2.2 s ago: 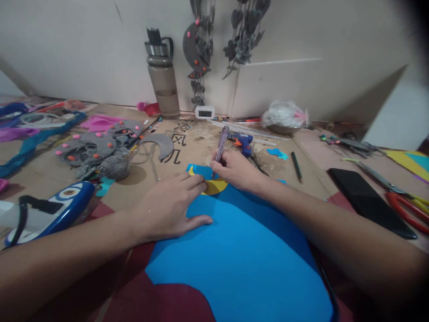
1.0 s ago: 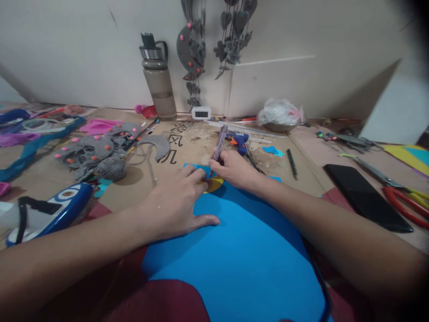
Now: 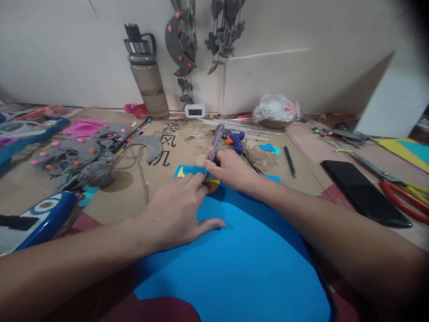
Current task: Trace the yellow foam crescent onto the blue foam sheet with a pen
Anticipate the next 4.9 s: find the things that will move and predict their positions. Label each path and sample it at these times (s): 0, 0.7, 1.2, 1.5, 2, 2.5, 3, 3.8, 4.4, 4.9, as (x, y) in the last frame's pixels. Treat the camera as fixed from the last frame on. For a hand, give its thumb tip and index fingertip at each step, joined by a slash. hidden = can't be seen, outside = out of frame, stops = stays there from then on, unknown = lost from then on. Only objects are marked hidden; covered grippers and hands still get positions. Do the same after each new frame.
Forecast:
translucent purple pen: (214, 150) (218, 147) (221, 146) (221, 145) (219, 147) (221, 144) (223, 144) (228, 146) stops
left hand: (225, 223)/(207, 195) (225, 217)/(210, 191) (225, 219)/(211, 191) (227, 223)/(213, 189) (227, 210)/(214, 192) (227, 209)/(215, 191) (227, 209)/(216, 190) stops
right hand: (205, 163)/(209, 170) (209, 161)/(213, 167) (213, 160)/(216, 165) (212, 160)/(215, 166) (211, 160)/(214, 167) (212, 159)/(214, 165) (214, 157)/(217, 163) stops

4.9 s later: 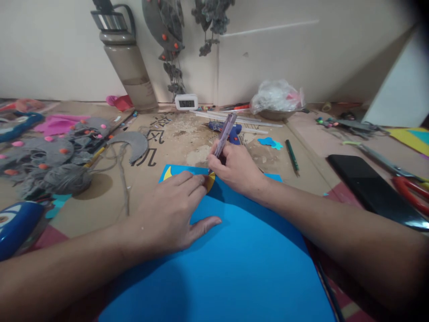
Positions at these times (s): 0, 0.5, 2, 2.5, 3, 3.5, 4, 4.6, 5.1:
left hand: (220, 218)/(211, 191) (220, 221)/(213, 185) (221, 218)/(215, 183) (220, 218)/(215, 182) (221, 218)/(215, 183) (220, 218)/(215, 185) (217, 218)/(213, 189) (212, 221)/(209, 193) (202, 221)/(205, 197)
right hand: (209, 156)/(212, 163) (211, 155)/(214, 160) (215, 154)/(216, 159) (216, 153)/(216, 158) (217, 153)/(218, 159) (216, 156)/(217, 160) (215, 159)/(218, 166) (212, 164)/(214, 170) (209, 167)/(214, 175)

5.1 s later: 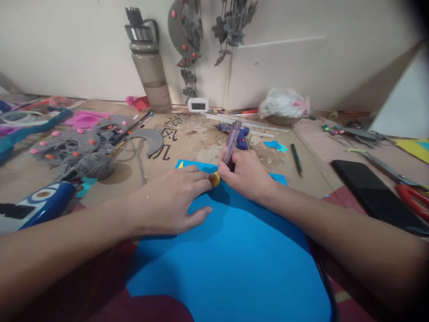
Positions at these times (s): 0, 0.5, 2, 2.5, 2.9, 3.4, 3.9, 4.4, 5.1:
translucent purple pen: (231, 146) (228, 149) (236, 146) (234, 148) (231, 150) (228, 152) (226, 154) (224, 157) (221, 159)
left hand: (211, 209)/(214, 189) (202, 207)/(207, 197) (194, 207)/(210, 193) (194, 207)/(207, 196) (194, 208)/(204, 199) (193, 206)/(205, 193) (189, 186)/(201, 194) (189, 185)/(194, 199) (195, 185)/(200, 197)
right hand: (219, 163)/(223, 170) (215, 168)/(220, 177) (222, 164)/(226, 170) (220, 164)/(224, 172) (217, 167)/(222, 175) (214, 170)/(217, 177) (211, 174)/(213, 180) (208, 176)/(211, 183) (205, 177)/(208, 185)

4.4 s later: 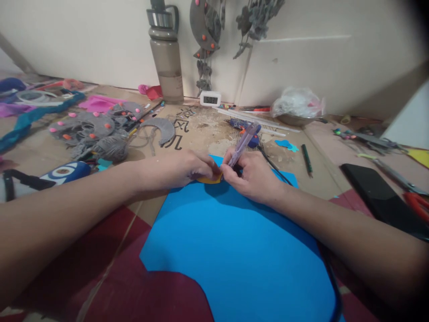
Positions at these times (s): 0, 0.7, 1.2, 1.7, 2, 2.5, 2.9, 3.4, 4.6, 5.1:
translucent purple pen: (239, 149) (236, 151) (235, 151) (231, 152) (228, 152) (229, 155) (227, 155) (222, 153) (261, 142) (255, 146)
left hand: (202, 175)/(206, 188) (207, 175)/(212, 187) (206, 176)/(210, 189) (203, 176)/(206, 189) (202, 177)/(203, 188) (196, 176)/(204, 179) (192, 174)/(218, 165) (192, 173)/(210, 171) (196, 184)/(223, 183) (241, 221)/(228, 185)
right hand: (222, 167)/(224, 174) (219, 168)/(221, 176) (216, 169)/(219, 177) (212, 170)/(216, 177) (210, 170)/(214, 178) (210, 171)/(214, 179) (208, 171)/(210, 178) (203, 171)/(206, 177) (237, 141)/(236, 147) (231, 146)/(230, 151)

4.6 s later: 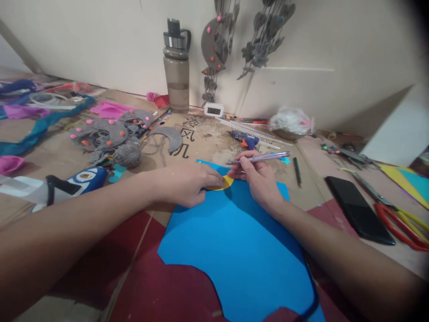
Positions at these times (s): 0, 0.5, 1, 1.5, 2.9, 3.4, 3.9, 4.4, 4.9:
translucent purple pen: (260, 158) (255, 161) (254, 161) (252, 162) (222, 147) (222, 147) (220, 146) (219, 147) (221, 141)
left hand: (204, 191)/(226, 190) (241, 224)/(230, 192) (243, 215)/(224, 189) (234, 214)/(219, 188) stops
right hand: (241, 156)/(239, 160) (235, 160)/(233, 163) (233, 161)/(232, 164) (230, 161)/(230, 164) (206, 152)/(207, 158) (205, 153)/(207, 158) (205, 152)/(206, 158) (202, 154)/(204, 159) (204, 146)/(206, 152)

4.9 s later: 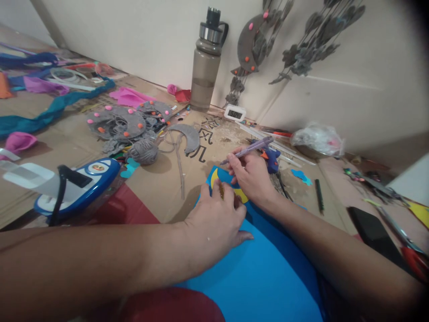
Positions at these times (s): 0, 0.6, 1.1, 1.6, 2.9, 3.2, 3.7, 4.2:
translucent purple pen: (247, 151) (240, 151) (238, 151) (235, 152) (236, 152) (237, 151) (237, 149) (239, 149)
right hand: (228, 154)/(227, 160) (222, 157)/(222, 165) (220, 158)/(221, 166) (218, 161)/(218, 168) (219, 160)/(219, 166) (219, 160)/(219, 167) (221, 158)/(221, 164) (222, 155)/(223, 163)

